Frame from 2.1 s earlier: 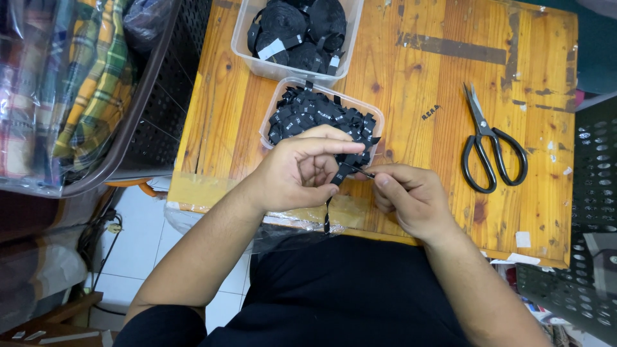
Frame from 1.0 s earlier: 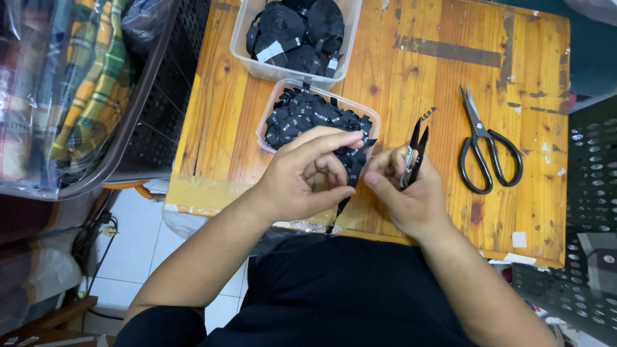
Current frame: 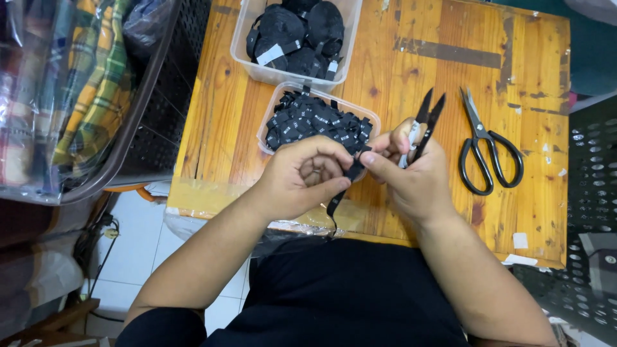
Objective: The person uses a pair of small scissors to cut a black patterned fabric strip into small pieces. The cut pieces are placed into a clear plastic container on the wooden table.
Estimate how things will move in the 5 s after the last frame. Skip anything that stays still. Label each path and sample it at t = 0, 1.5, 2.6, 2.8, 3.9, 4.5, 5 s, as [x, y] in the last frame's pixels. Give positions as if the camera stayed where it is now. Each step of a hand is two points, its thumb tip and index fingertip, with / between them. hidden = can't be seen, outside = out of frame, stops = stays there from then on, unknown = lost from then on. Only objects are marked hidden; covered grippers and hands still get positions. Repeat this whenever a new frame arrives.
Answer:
small black thread snips: [422, 130] [420, 147] [401, 183] [388, 187] [374, 182] stops
black printed fabric strip: [347, 179] [320, 203] [320, 205] [320, 208] [318, 215] stops
left hand: [349, 185]/[350, 162] [340, 175]/[345, 147] [340, 183]/[346, 145] [336, 190]/[346, 149] [338, 197]/[351, 165] [336, 196]/[352, 164] [336, 195]/[350, 159]
right hand: [362, 156]/[402, 154] [387, 168]/[407, 161] [407, 177]/[380, 181] [393, 187]/[376, 193] [384, 181]/[363, 189] [380, 185]/[360, 190] [380, 186]/[362, 191]

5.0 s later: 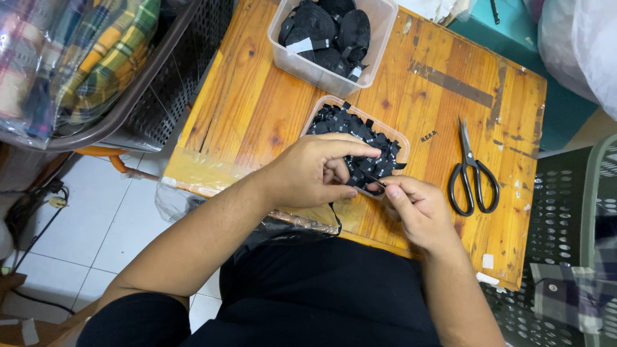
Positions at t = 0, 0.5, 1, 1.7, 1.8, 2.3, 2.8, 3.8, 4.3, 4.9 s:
small black thread snips: [383, 185] [382, 185] [382, 185] [380, 185] [380, 185] [397, 181] [404, 176] [408, 167] [396, 192] [391, 186]
black printed fabric strip: [334, 204] [332, 206] [332, 206] [331, 207] [331, 207] [342, 197] [343, 205] [360, 197] [352, 193] [353, 190]
left hand: [349, 189]/[372, 156] [353, 190]/[377, 166] [355, 192]/[378, 166] [356, 194]/[382, 165] [355, 195]/[382, 162] [356, 186]/[371, 151] [364, 193]/[383, 132] [365, 210]/[382, 188] [356, 204]/[378, 167] [356, 204]/[379, 164]
right hand: [391, 188]/[372, 190] [391, 189]/[372, 191] [390, 188]/[371, 193] [389, 188]/[370, 194] [388, 188]/[371, 194] [405, 181]/[384, 181] [388, 178]/[384, 168] [390, 170]/[386, 171] [410, 194]/[383, 199] [403, 189]/[379, 195]

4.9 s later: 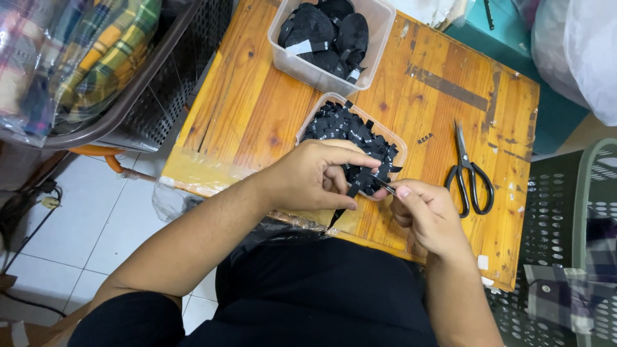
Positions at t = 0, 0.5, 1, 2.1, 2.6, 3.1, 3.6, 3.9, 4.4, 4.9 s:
small black thread snips: [389, 187] [384, 186] [384, 186] [390, 185] [406, 179] [420, 179] [426, 160] [407, 179] [393, 180] [389, 181]
black printed fabric strip: [352, 191] [352, 190] [353, 189] [340, 203] [343, 207] [355, 197] [348, 201] [344, 196] stops
left hand: [355, 205]/[377, 165] [354, 203]/[377, 166] [356, 203]/[378, 166] [349, 195]/[375, 142] [358, 194]/[381, 141] [363, 201]/[380, 160] [364, 189]/[378, 179] [360, 175]/[375, 156] [355, 174]/[370, 145] [354, 180]/[371, 143]
right hand: [400, 190]/[377, 196] [393, 188]/[371, 195] [393, 188]/[370, 193] [400, 186]/[377, 188] [378, 189]/[393, 188] [376, 181]/[405, 191] [414, 168]/[405, 181] [420, 176]/[397, 191] [401, 177]/[381, 185] [394, 174]/[376, 181]

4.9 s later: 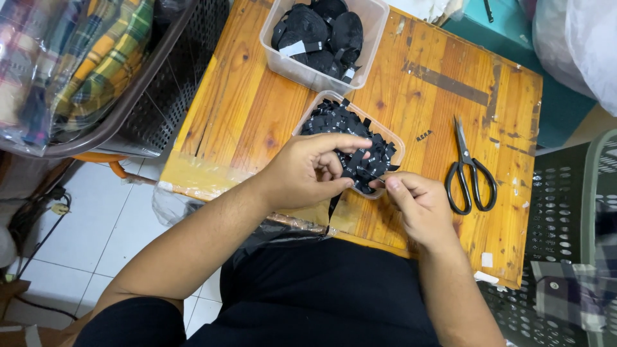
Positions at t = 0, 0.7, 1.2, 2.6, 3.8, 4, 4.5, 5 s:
left hand: [349, 180]/[365, 143] [350, 183]/[370, 156] [346, 184]/[368, 146] [347, 184]/[364, 132] [352, 190]/[375, 158] stops

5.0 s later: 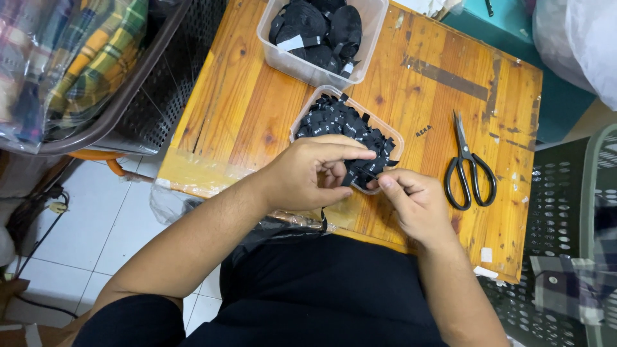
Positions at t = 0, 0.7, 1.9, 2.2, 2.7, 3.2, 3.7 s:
small black thread snips: [377, 177] [387, 173] [432, 161] [426, 161] [393, 182] [388, 183] [386, 175]
black printed fabric strip: [335, 193] [331, 201] [356, 194] [351, 189] stops
left hand: [349, 187]/[372, 155] [345, 182]/[365, 141] [357, 205]/[372, 186] [349, 202]/[374, 168] [348, 196]/[372, 156] [343, 195]/[374, 153] [342, 199]/[379, 153]
right hand: [381, 174]/[369, 185] [393, 173]/[376, 183] [384, 165]/[416, 175] [439, 155]/[413, 180] [403, 179]/[384, 196] [394, 180]/[374, 189] [395, 176]/[375, 181]

